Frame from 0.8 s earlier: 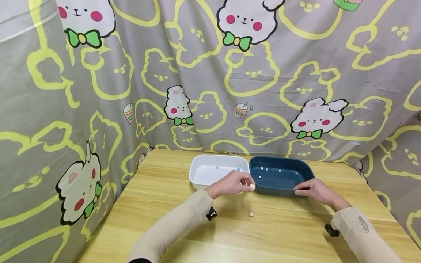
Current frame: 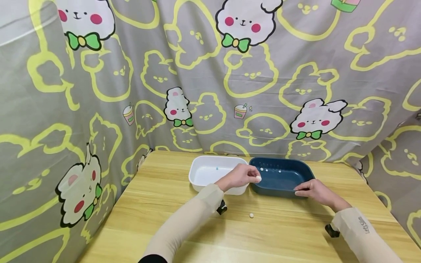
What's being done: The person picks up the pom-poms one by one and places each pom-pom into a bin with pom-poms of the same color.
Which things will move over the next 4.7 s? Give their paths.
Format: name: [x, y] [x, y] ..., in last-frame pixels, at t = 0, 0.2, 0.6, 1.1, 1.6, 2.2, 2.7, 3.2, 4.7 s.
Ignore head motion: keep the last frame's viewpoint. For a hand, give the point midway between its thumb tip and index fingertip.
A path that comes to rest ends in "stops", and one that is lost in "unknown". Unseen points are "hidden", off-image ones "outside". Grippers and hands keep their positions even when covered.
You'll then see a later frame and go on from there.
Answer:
large white pom-pom: [259, 178] [260, 176] [263, 174] [262, 172] [261, 171] [274, 182] stops
left hand: [262, 181] [263, 179] [266, 176] [266, 174] [264, 173] [263, 174] [259, 181] [257, 199] [253, 218]

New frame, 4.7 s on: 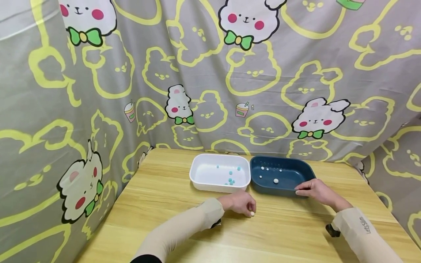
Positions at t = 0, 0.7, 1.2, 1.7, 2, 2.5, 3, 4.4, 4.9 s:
small white pom-pom: [253, 213] [251, 212] [253, 205] [252, 198] [253, 193] [252, 182] [254, 176] [260, 167] [260, 168]
left hand: [253, 217] [252, 217] [254, 209] [254, 203] [254, 197] [254, 186] [256, 179] [261, 171] [261, 170]

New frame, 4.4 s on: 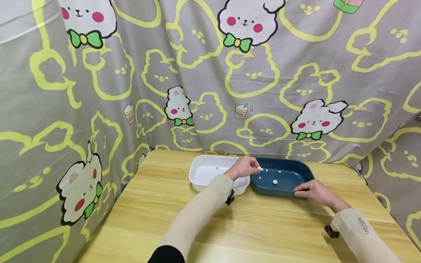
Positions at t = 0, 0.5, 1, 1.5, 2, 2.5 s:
small white pom-pom: [259, 168] [260, 169] [261, 172] [264, 175] [264, 177] hidden

